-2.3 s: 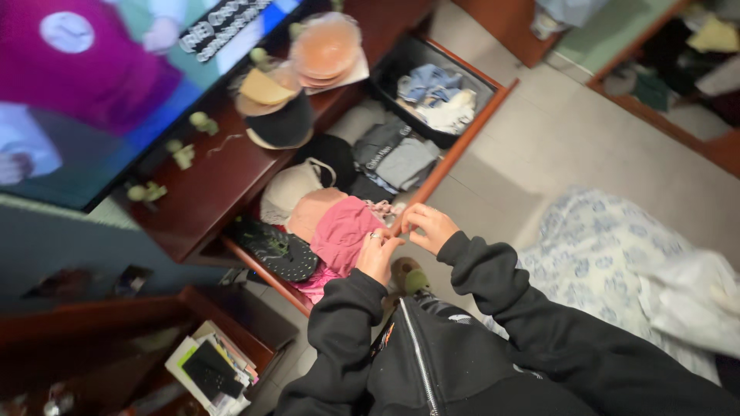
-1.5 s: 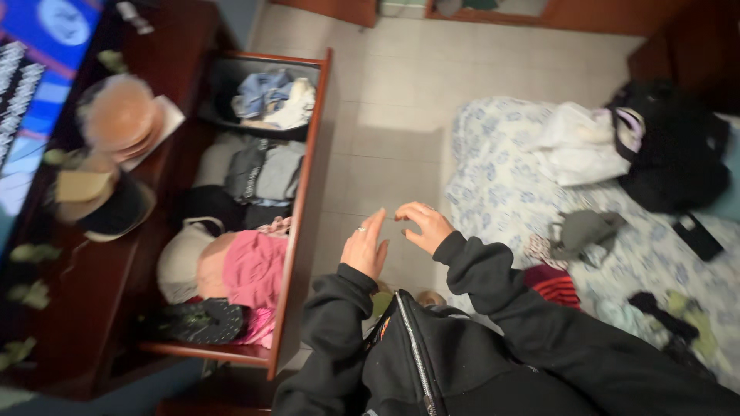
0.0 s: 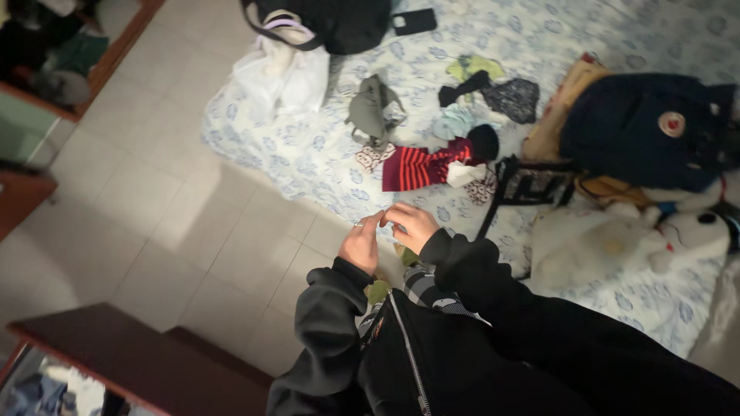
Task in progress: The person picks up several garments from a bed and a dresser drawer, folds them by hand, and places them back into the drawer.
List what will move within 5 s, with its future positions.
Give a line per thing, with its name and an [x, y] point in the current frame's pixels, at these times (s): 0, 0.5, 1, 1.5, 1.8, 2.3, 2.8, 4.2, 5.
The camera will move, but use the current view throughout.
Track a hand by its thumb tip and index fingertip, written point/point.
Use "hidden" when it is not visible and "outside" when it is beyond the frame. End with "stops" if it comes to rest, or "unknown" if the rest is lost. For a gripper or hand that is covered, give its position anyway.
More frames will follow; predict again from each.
olive green bra: [371, 110] [371, 110] [371, 110] [371, 110] [371, 110] [400, 104] [430, 97] [393, 115] [447, 152]
left hand: [370, 235]/[380, 211] [415, 214]/[425, 190] [419, 186]/[419, 177] [413, 150]/[410, 148] [407, 143]/[404, 145] [399, 57]/[411, 56] [452, 46]/[469, 27] [417, 81]/[416, 53] [424, 120]/[423, 97]
right hand: [396, 230]/[386, 223] [452, 221]/[444, 214] [490, 182]/[486, 176] [509, 162]/[507, 157] [511, 161]/[510, 157] [485, 138]/[480, 128] [442, 98]/[434, 90] [444, 129]/[438, 93] [470, 91]/[449, 107]

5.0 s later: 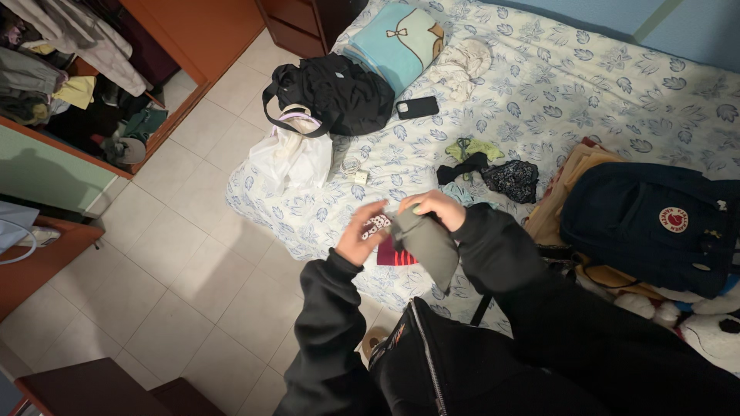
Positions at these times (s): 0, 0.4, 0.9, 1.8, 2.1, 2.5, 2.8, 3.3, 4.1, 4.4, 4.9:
olive green bra: [428, 243] [436, 240] [416, 252] [386, 246] [374, 235] [367, 244] [359, 237] [365, 233] [340, 243] [313, 235] [318, 239]
left hand: [384, 229]/[383, 207] [417, 263]/[413, 243] [378, 227]/[390, 213] [366, 218]/[366, 213] [348, 212]/[345, 207] [329, 211]/[334, 209] [314, 210]/[314, 205] [343, 241]/[339, 218] [316, 256]/[322, 236] [284, 266]/[290, 238] [274, 267]/[282, 238]
right hand: [422, 209]/[405, 220] [435, 199]/[439, 209] [421, 210]/[409, 171] [392, 220]/[383, 224] [384, 231]/[388, 207] [391, 238]/[377, 226] [397, 239]/[366, 197] [396, 213]/[387, 190] [377, 204]/[361, 198] [368, 218]/[364, 230] [352, 258]/[336, 241]

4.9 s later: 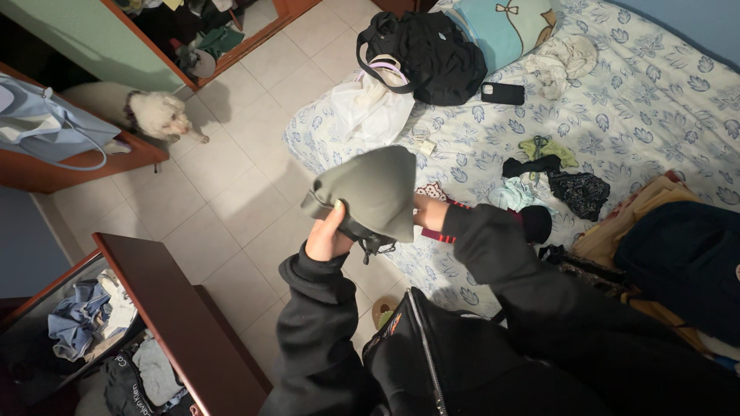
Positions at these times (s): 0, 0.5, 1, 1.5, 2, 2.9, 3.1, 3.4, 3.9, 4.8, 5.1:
olive green bra: [370, 194] [351, 189] [347, 179] [345, 176] [310, 181] [332, 195] [346, 205] [369, 224] [383, 230] [364, 228] [385, 256]
left hand: [341, 205]/[353, 180] [318, 193]/[326, 170] [314, 187]/[335, 163] [313, 191]/[330, 166] [274, 198]/[295, 171] [287, 207]/[315, 184] [306, 210]/[325, 189] [341, 219]/[356, 204] [366, 236]/[371, 212] [325, 238]/[345, 221] [342, 265]/[364, 254]
right hand: [403, 221]/[391, 201] [404, 209]/[391, 207] [400, 235]/[395, 232] [402, 224]/[398, 218] [418, 203]/[408, 197] [422, 214]/[406, 193] [429, 201]/[416, 183] [413, 195]/[399, 172] [386, 206]/[386, 205] [365, 240]/[360, 269] [371, 237]/[355, 259]

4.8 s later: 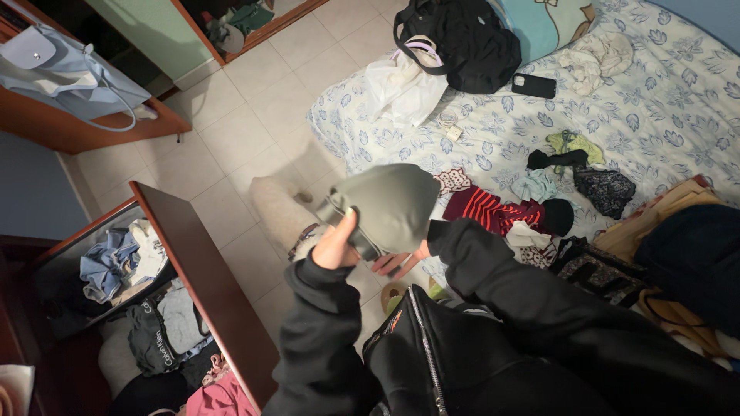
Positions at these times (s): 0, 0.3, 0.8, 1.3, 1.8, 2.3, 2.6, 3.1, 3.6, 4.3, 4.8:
olive green bra: [387, 208] [404, 238] [381, 256] [332, 244] [316, 242] [294, 241] [291, 254] [296, 270] [312, 301] [287, 307] [256, 300]
left hand: [351, 211]/[371, 197] [364, 240]/[385, 232] [333, 257]/[355, 238] [287, 240]/[294, 227] [269, 242]/[278, 233] [255, 265]/[260, 252] [260, 285]/[269, 268] [271, 321]/[273, 299] [310, 334]/[309, 320] [278, 344]/[274, 328] [248, 328]/[243, 316]
right hand: [386, 221]/[376, 249] [392, 218]/[373, 239] [367, 230]/[350, 244] [338, 221]/[324, 228] [320, 223]/[309, 228] [297, 184]/[281, 203] [315, 231]/[294, 237] [310, 253]/[285, 259] [315, 286]/[299, 304] [285, 286]/[272, 305] [246, 283]/[238, 305]

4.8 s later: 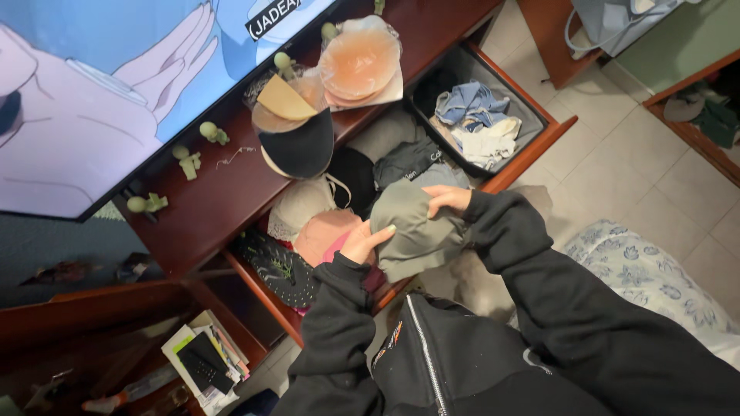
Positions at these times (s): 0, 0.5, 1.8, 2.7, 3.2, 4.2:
olive green bra: [416, 229] [404, 202] [398, 192] [401, 169] [389, 142] [384, 133]
left hand: [393, 230]/[401, 218] [378, 202]/[381, 188] [374, 196]/[375, 181] [391, 182]/[397, 170] [390, 163]/[388, 153] [356, 150]/[350, 142]
right hand: [433, 214]/[406, 204] [437, 176]/[423, 191] [424, 167]/[412, 167] [413, 131]/[404, 134] [414, 141]/[402, 122] [402, 125]/[392, 111]

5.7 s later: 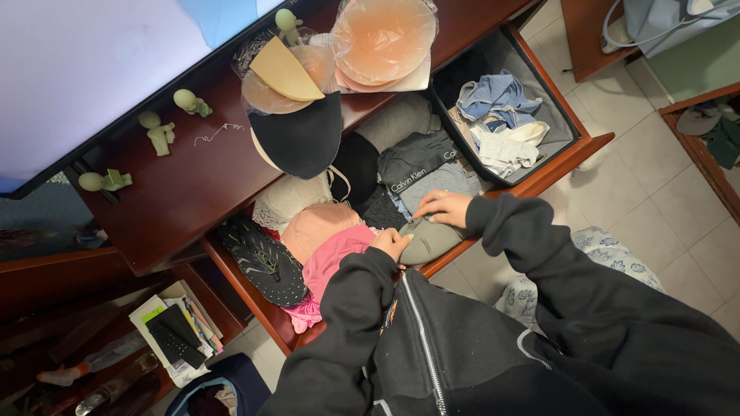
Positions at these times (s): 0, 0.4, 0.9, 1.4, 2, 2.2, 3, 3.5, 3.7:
left hand: [412, 235]/[398, 247] [403, 235]/[395, 238] [406, 252]/[400, 239] [397, 256]/[393, 243] [401, 243]/[397, 235] [395, 245]/[394, 238] [410, 215]/[410, 210] [416, 225]/[422, 216] [418, 228]/[424, 213]
right hand: [434, 223]/[414, 217] [438, 248]/[414, 232] [434, 237]/[412, 224] [434, 229]/[414, 223] [428, 228]/[422, 232] [434, 223]/[426, 226] [456, 193]/[444, 187] [454, 214]/[443, 202] [460, 221]/[450, 208]

